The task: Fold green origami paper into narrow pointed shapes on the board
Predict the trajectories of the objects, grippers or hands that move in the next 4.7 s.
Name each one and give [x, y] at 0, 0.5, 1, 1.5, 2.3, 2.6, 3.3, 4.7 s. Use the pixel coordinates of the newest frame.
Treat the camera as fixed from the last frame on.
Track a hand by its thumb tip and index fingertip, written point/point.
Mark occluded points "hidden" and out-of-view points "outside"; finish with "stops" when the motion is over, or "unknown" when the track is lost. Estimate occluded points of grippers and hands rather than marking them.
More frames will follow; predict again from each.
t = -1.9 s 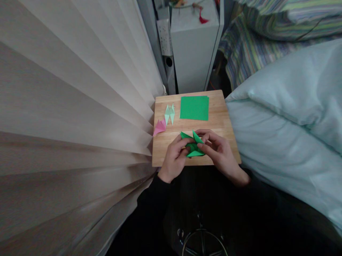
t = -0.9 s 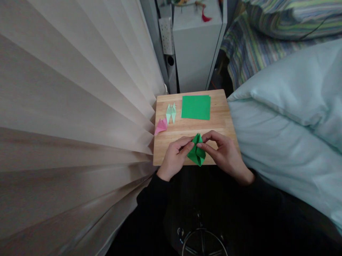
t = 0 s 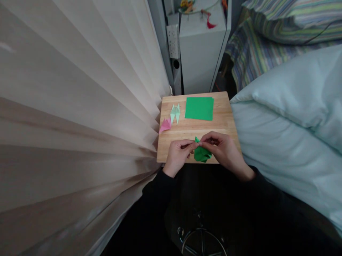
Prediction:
folded green origami paper: [202, 152] [200, 154] [203, 154] [208, 143] [203, 144] [201, 142] [198, 146] [201, 147]
left hand: [201, 143]/[200, 146] [202, 141]/[197, 142] [202, 141]/[200, 142] [202, 148]/[202, 134] [208, 149]/[196, 136] [205, 148]/[200, 142] [199, 141]/[197, 145] [209, 152]/[207, 149]
right hand: [198, 142]/[201, 145] [197, 145]/[201, 149] [200, 144]/[201, 149] [206, 138]/[207, 141] [205, 137]/[207, 142] [209, 131]/[207, 137] [201, 143]/[205, 141] [205, 135]/[207, 141]

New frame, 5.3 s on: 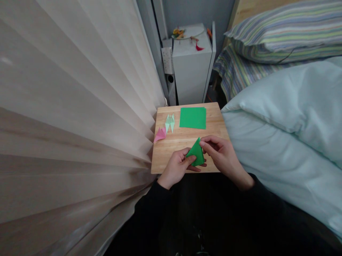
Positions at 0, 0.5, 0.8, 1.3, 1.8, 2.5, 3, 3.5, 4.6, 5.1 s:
folded green origami paper: [196, 154] [199, 156] [200, 157] [197, 151] [196, 156] [203, 143] [203, 143] [199, 134] [194, 141] [193, 148]
left hand: [201, 155]/[202, 154] [202, 158]/[205, 158] [205, 159]/[205, 161] [197, 150]/[198, 159] [194, 147]/[193, 145] [195, 145]/[190, 146] [194, 145]/[191, 144] [192, 141]/[190, 142] [188, 149]/[190, 152] [188, 140]/[186, 144]
right hand: [199, 142]/[198, 146] [201, 143]/[201, 144] [204, 138]/[208, 149] [198, 144]/[199, 147] [196, 148]/[195, 153] [197, 139]/[199, 143] [205, 131]/[208, 141] [196, 139]/[199, 142] [195, 144]/[202, 128] [193, 149]/[197, 149]

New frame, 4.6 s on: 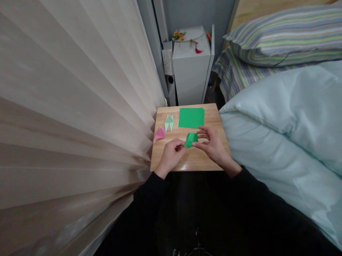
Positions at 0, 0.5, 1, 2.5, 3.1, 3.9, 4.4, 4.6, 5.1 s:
folded green origami paper: [191, 140] [190, 147] [192, 150] [194, 145] [195, 141] [193, 148] [193, 144] [193, 149] [194, 153]
left hand: [186, 148]/[187, 150] [185, 139]/[184, 143] [191, 140]/[190, 144] [188, 142]/[183, 142] [190, 141]/[189, 148] [197, 147]/[193, 153] [196, 149]/[191, 153] [204, 155]/[200, 153] [205, 155]/[203, 155]
right hand: [192, 143]/[200, 127] [190, 148]/[194, 148] [189, 144]/[190, 148] [192, 143]/[196, 147] [192, 145]/[194, 145] [194, 141]/[194, 147] [197, 138]/[201, 139] [192, 145]/[198, 144] [196, 141]/[198, 142]

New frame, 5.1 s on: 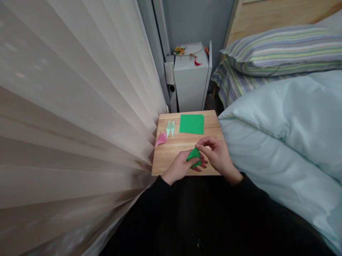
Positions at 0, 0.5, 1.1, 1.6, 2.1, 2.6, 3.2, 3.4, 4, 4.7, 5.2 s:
folded green origami paper: [194, 157] [194, 151] [191, 146] [191, 143] [191, 142] [191, 143] [193, 150] [193, 150] [193, 156] [191, 157] [195, 150]
left hand: [205, 159]/[203, 159] [193, 147]/[198, 162] [190, 145]/[189, 157] [191, 146]/[184, 141] [192, 147]/[185, 141] [187, 145]/[188, 146] [193, 150]/[186, 144] [194, 150]/[188, 147] [195, 150]/[192, 155] [184, 141]/[183, 149] [193, 147]/[188, 155]
right hand: [196, 145]/[198, 147] [193, 146]/[195, 153] [192, 147]/[197, 155] [195, 147]/[198, 143] [195, 146]/[198, 143] [198, 144]/[195, 147] [194, 148]/[200, 142] [193, 150]/[195, 147] [190, 155]/[195, 160] [188, 155]/[194, 159] [196, 143]/[201, 154]

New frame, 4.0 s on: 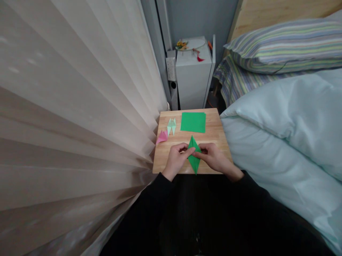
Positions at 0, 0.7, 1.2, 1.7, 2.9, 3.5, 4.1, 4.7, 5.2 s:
folded green origami paper: [194, 154] [192, 156] [196, 148] [193, 146] [192, 145] [192, 149] [192, 150] stops
left hand: [196, 148]/[193, 154] [185, 140]/[184, 148] [194, 146]/[189, 153] [188, 140]/[192, 147] [192, 144]/[192, 142] [194, 147]/[191, 146] [194, 147]/[184, 148] [197, 152]/[194, 149] [193, 145]/[189, 149]
right hand: [191, 153]/[196, 159] [189, 154]/[196, 158] [197, 142]/[202, 153] [197, 145]/[196, 145] [197, 149]/[197, 144] [193, 147]/[196, 148] [193, 148]/[199, 148] [194, 146]/[198, 148] [195, 146]/[198, 150]

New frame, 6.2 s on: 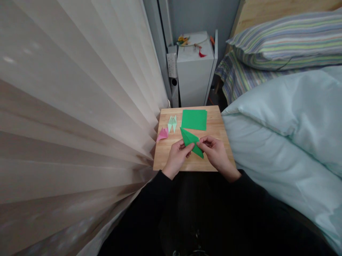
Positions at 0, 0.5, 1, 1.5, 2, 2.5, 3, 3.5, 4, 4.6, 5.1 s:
folded green origami paper: [192, 142] [191, 145] [190, 146] [190, 146] [179, 140] [193, 145] [192, 145] [190, 145] [194, 145] [196, 143] [195, 155]
left hand: [197, 145]/[195, 146] [195, 144]/[191, 147] [195, 144]/[193, 144] [194, 144]/[192, 145] [183, 138]/[181, 139] [195, 146]/[193, 148] [191, 144]/[187, 150] [188, 142]/[183, 140] [195, 144]/[194, 147] [195, 148]/[193, 150] [194, 146]/[191, 154]
right hand: [196, 143]/[199, 145] [195, 142]/[197, 151] [190, 149]/[190, 151] [190, 148]/[191, 152] [191, 149]/[192, 154] [194, 144]/[196, 147] [192, 146]/[195, 149] [194, 143]/[195, 148] [193, 144]/[195, 150] [198, 147]/[197, 147] [194, 146]/[197, 151]

